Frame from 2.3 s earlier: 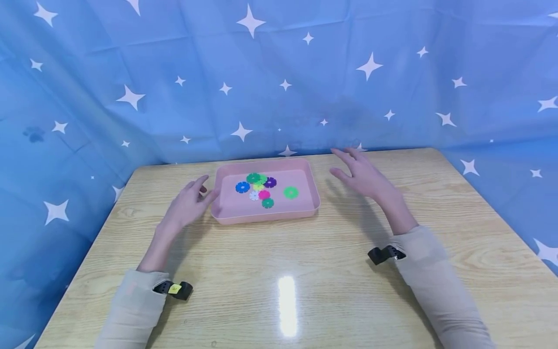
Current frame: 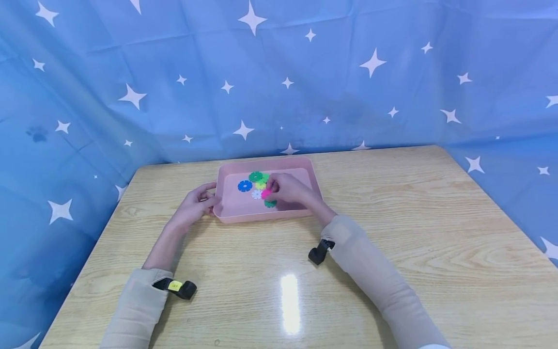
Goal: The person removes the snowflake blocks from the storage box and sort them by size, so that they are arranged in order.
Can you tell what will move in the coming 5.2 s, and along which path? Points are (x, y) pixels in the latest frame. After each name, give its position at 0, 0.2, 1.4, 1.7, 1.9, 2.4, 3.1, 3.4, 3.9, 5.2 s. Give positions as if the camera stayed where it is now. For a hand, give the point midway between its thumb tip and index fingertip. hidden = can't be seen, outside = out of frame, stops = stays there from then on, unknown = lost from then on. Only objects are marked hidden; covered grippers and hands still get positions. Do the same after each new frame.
small pink snowflake block: (267, 194) (266, 193) (313, 157) (322, 166) (323, 172) (322, 176) stops
right hand: (273, 194) (273, 192) (323, 157) (333, 165) (333, 170) (332, 176) (336, 169) (331, 161) (302, 165) (276, 200)

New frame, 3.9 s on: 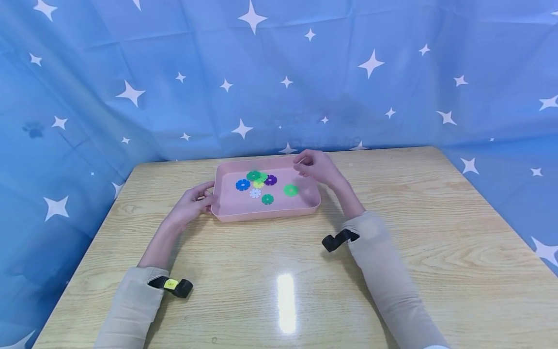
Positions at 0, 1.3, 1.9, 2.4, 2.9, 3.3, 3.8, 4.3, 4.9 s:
small dark green snowflake block: (268, 199) (267, 199) (281, 178) (305, 165) (328, 167) (332, 174) stops
right hand: (301, 164) (274, 198) (288, 180) (313, 164) (336, 166) (341, 172) (341, 175) (341, 168) (316, 161)

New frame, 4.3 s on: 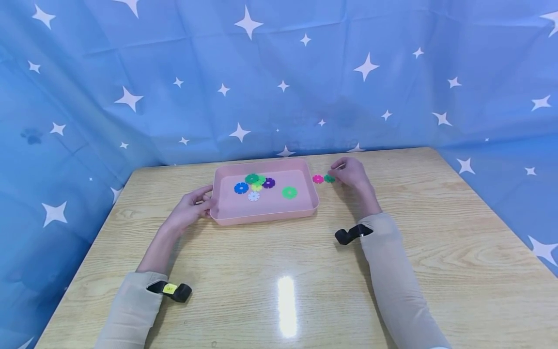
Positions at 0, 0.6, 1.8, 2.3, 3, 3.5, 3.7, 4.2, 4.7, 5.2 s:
small white snowflake block: (254, 196) (254, 196) (254, 196) (254, 196) (263, 187) (283, 170) (293, 166) (325, 163) (342, 175) (341, 177)
right hand: (338, 170) (313, 163) (259, 193) (261, 197) (269, 188) (290, 168) (301, 165) (335, 162) (351, 174) (350, 176)

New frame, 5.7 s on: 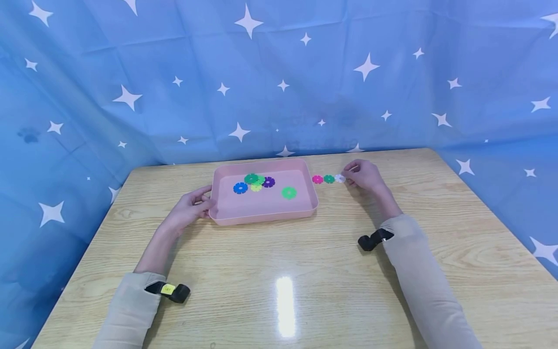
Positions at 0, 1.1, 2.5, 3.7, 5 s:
small yellow snowflake block: (256, 187) (256, 187) (257, 192) (261, 187) (319, 162)

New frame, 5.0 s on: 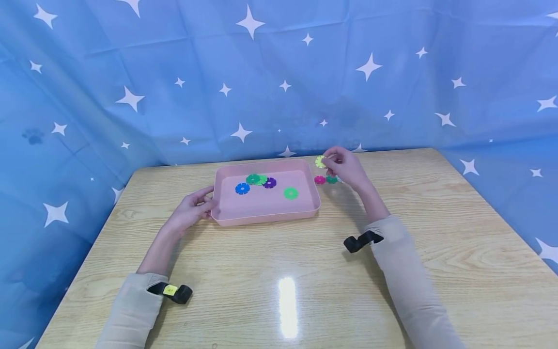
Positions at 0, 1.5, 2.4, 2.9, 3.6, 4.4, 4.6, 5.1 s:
small yellow snowflake block: (321, 162) (352, 177) stops
large light green snowflake block: (291, 193) (291, 193) (291, 193) (291, 193) (291, 193) (282, 197) stops
right hand: (330, 159) (363, 176) (350, 168) (328, 165) (300, 176) (286, 195) stops

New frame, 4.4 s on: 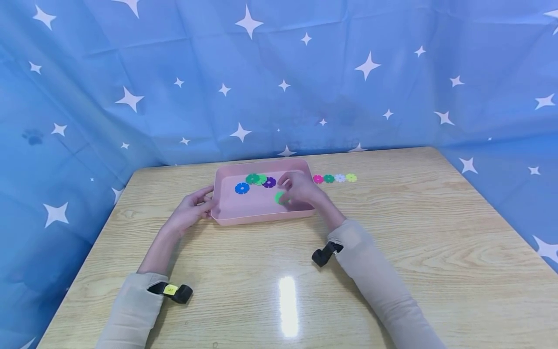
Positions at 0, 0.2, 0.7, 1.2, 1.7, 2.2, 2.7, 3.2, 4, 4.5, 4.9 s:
large light green snowflake block: (282, 197) (281, 198) (281, 195) (292, 179) (309, 166) (333, 159) (357, 164) (366, 173) (363, 176) stops
right hand: (285, 194) (285, 197) (286, 196) (298, 182) (316, 168) (339, 161) (365, 167) (373, 170) (373, 174) (371, 165) (351, 161)

